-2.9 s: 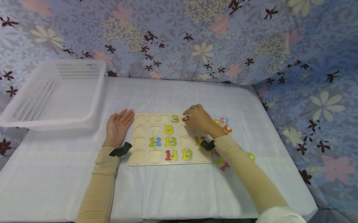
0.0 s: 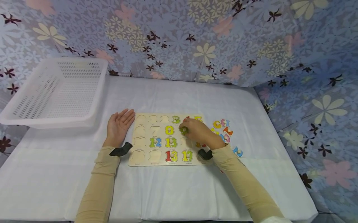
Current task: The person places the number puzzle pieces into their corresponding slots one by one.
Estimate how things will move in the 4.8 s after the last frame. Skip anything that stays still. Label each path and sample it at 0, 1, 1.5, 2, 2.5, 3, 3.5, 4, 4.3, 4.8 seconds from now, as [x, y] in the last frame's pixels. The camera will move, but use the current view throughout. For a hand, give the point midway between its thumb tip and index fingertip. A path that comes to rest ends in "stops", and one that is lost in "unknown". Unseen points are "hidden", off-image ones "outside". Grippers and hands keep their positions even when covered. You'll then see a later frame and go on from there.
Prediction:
blue and pink number 10 piece: [225, 123] [227, 121] [226, 121] [227, 120] [231, 122] [230, 122] [201, 131] stops
right hand: [187, 132] [227, 122] [225, 122] [226, 122] [235, 123] [231, 123] [204, 131] [202, 131] [202, 131] [228, 133]

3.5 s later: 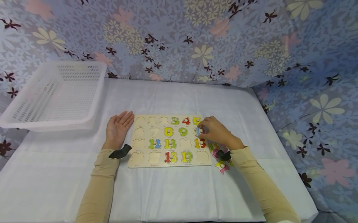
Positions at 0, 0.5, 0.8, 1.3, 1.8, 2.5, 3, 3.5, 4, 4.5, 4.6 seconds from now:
yellow and pink number 17 piece: [231, 160] [231, 160] [231, 160] [231, 160] [231, 160] [233, 163] [236, 164] [239, 171] [240, 164] [162, 154] [155, 157]
right hand: [202, 131] [201, 132] [200, 132] [226, 134] [237, 157] [236, 165] [238, 164] [240, 167] [239, 165] [168, 152] [163, 154]

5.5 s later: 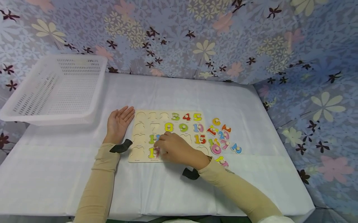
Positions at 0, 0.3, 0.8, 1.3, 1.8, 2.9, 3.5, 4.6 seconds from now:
blue number 2 piece: [237, 148] [237, 148] [237, 147] [237, 147] [236, 146] [164, 116] stops
right hand: [166, 149] [197, 142] [240, 145] [240, 145] [239, 147] [167, 116] [214, 116] [227, 119]

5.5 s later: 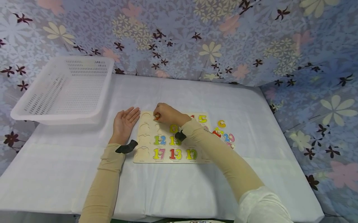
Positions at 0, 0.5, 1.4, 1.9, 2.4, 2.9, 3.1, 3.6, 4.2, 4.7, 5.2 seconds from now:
yellow-orange number 6 piece: [222, 124] [222, 124] [222, 124] [222, 124] [224, 123] [172, 123] [151, 124] [144, 128] stops
right hand: [161, 118] [162, 114] [216, 122] [226, 124] [225, 125] [176, 124] [157, 125] [148, 129] [151, 126] [151, 126] [196, 126]

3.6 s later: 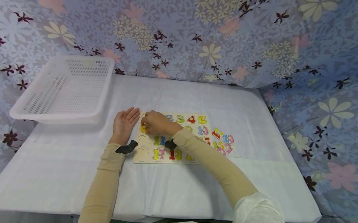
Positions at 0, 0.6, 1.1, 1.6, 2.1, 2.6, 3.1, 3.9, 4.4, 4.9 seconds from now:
blue and pink number 20 piece: [228, 139] [228, 139] [228, 139] [229, 138] [229, 138] [230, 138] [217, 144] [208, 155] stops
right hand: [148, 129] [151, 127] [151, 126] [196, 127] [233, 138] [232, 138] [220, 143] [209, 156] [223, 138] [219, 134]

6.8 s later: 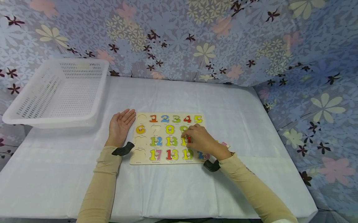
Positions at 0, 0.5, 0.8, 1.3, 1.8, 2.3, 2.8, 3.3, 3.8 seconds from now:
yellow and red number 11 piece: [187, 140] [187, 140] [187, 140] [186, 141] [186, 141] [152, 141] [138, 141] stops
right hand: [188, 141] [189, 142] [190, 142] [190, 142] [190, 141] [158, 139] [144, 140] [166, 133] [226, 144]

